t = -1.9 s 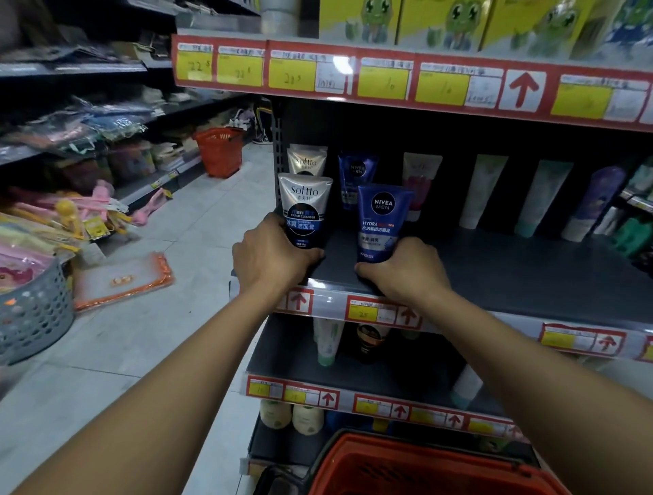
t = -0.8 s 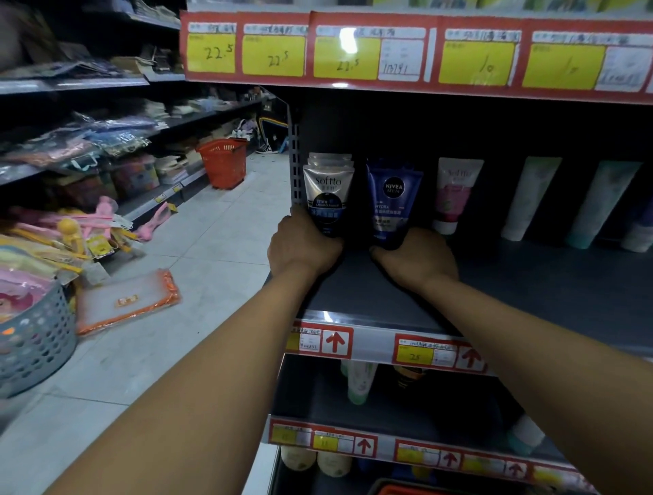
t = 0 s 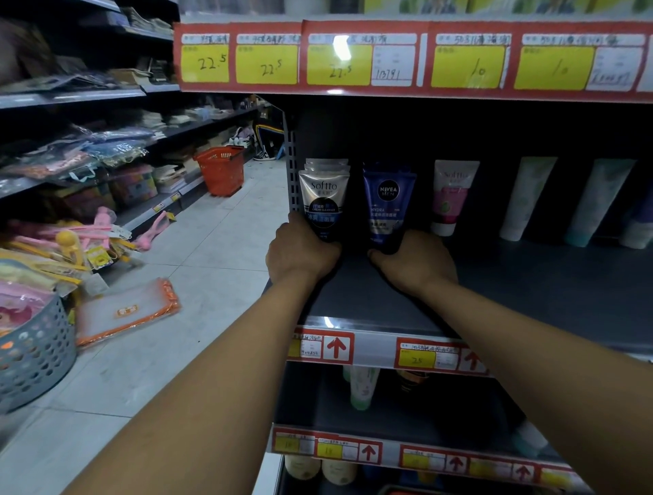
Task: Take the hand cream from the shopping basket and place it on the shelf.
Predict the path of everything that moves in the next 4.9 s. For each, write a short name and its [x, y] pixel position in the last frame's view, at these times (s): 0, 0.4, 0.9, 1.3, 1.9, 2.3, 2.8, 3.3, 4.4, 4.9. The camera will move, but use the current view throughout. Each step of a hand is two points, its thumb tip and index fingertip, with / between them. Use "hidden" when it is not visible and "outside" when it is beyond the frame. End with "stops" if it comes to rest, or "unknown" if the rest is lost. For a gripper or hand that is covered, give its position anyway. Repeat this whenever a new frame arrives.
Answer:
left hand: [340, 240]/[305, 223] [339, 239]/[304, 222] [324, 225]/[285, 221] [328, 261]/[316, 260] [473, 380]/[455, 356] outside/[531, 464] outside outside outside outside
right hand: [368, 249]/[386, 248] [369, 250]/[386, 250] [376, 264]/[393, 244] [441, 288]/[436, 269] [595, 413]/[582, 390] outside outside outside outside outside

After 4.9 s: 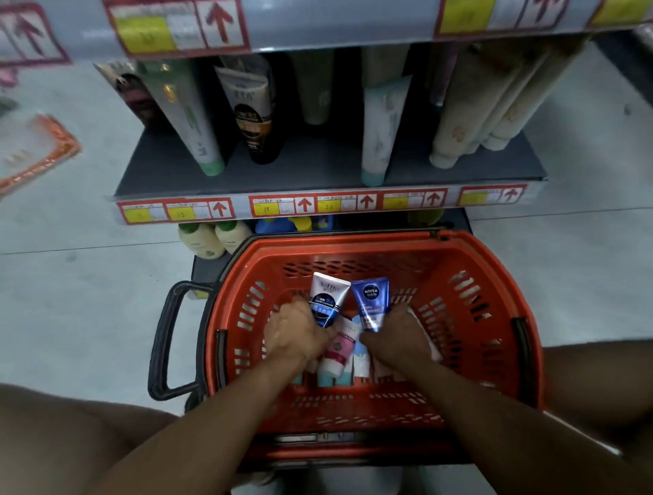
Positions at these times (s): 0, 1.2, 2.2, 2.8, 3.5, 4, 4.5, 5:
silver Softto tube: [325, 300] [171, 138] outside outside outside outside outside outside
blue Nivea Men tube: [371, 303] [337, 119] outside outside outside outside outside outside
left hand: [343, 319]/[304, 310] [226, 188]/[137, 164] outside outside outside outside outside outside
right hand: [361, 333]/[390, 318] [301, 188]/[372, 139] outside outside outside outside outside outside

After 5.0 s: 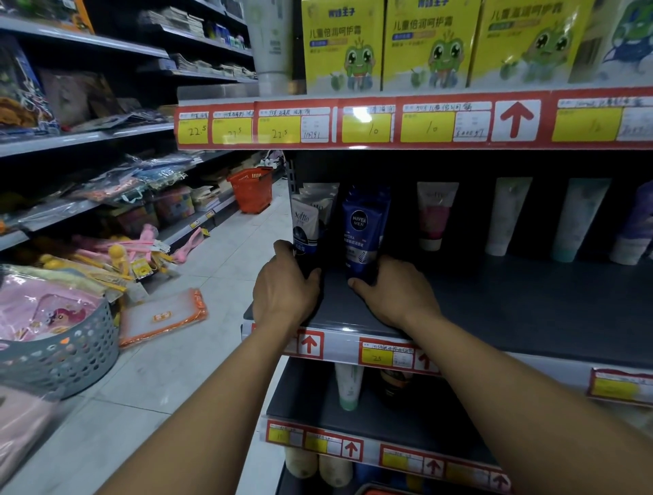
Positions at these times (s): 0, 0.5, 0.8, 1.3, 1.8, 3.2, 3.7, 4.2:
left hand: [318, 264]/[290, 250] [298, 265]/[284, 253] [306, 280]/[300, 280] [364, 346]/[359, 328] [454, 440]/[449, 421] outside outside outside
right hand: [350, 276]/[370, 263] [362, 271]/[379, 262] [385, 281]/[382, 281] [458, 354]/[455, 347] [566, 487]/[554, 474] outside outside outside

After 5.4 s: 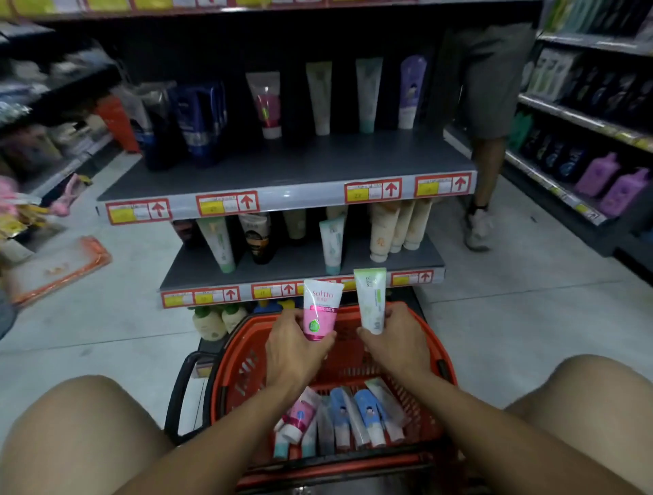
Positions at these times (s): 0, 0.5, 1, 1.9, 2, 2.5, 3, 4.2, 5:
pink and white Softto tube with green badge: [320, 310] [301, 230] [269, 129] [272, 128] [271, 125] [271, 111] stops
pale green and white tube: [371, 300] [354, 215] [335, 129] [337, 126] [338, 121] [332, 106] stops
left hand: [336, 333]/[309, 319] [319, 247]/[286, 233] [287, 143]/[252, 130] [292, 151]/[262, 145] [291, 148]/[261, 142] [287, 133]/[262, 128] [288, 131]/[267, 132] [282, 128]/[263, 132] [279, 130]/[245, 126]
right hand: [357, 328]/[380, 317] [336, 243]/[364, 228] [313, 150]/[342, 136] [321, 156]/[339, 153] [324, 151]/[341, 148] [310, 132]/[337, 133] [314, 132]/[328, 139] [315, 131]/[331, 133] [311, 139]/[332, 143]

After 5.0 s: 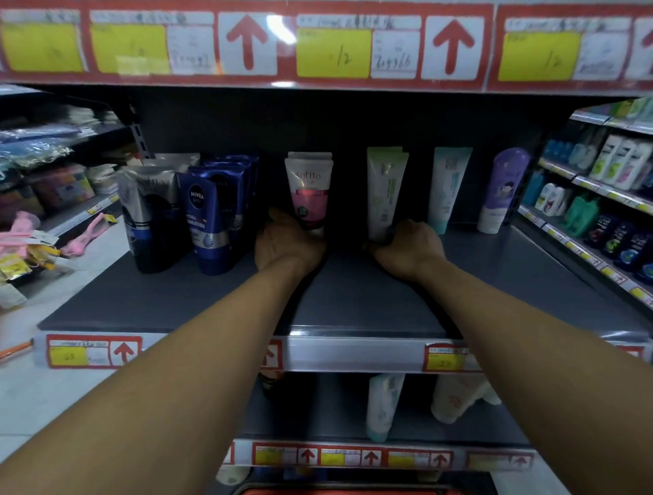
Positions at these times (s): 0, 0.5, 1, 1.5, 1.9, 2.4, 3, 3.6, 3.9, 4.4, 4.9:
pink and white Softto tube with blue badge: hidden hidden hidden outside outside outside outside outside outside outside [335, 489]
pale green and white tube: hidden hidden hidden outside outside outside outside outside outside outside [419, 437]
left hand: [321, 227]/[277, 215] [309, 277]/[299, 267] [287, 320]/[271, 306] [290, 438]/[285, 415] outside outside outside outside outside outside outside
right hand: [364, 243]/[390, 246] [381, 277]/[403, 269] [396, 338]/[405, 320] [396, 467]/[395, 435] outside outside outside outside outside outside outside

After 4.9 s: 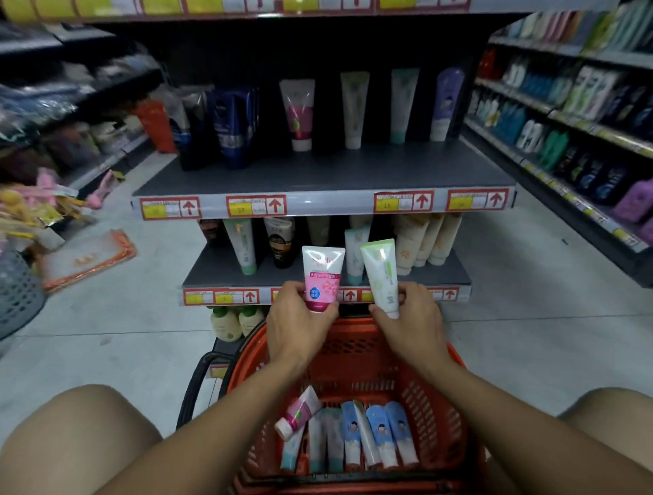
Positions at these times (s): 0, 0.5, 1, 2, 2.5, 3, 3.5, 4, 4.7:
pink and white Softto tube with blue badge: [322, 279] [317, 186] [308, 121] [297, 123] stops
pale green and white tube: [382, 277] [373, 192] [372, 130] [363, 126] [358, 117] stops
left hand: [338, 300]/[309, 290] [336, 210]/[301, 196] [324, 144]/[289, 131] [314, 153]/[285, 146] [313, 145]/[287, 138] [312, 138]/[289, 137] [312, 143]/[288, 140] [312, 146]/[288, 139] [315, 150]/[284, 139]
right hand: [372, 306]/[393, 291] [362, 219]/[384, 202] [353, 155]/[378, 139] [346, 159]/[365, 160] [344, 148]/[363, 150] stops

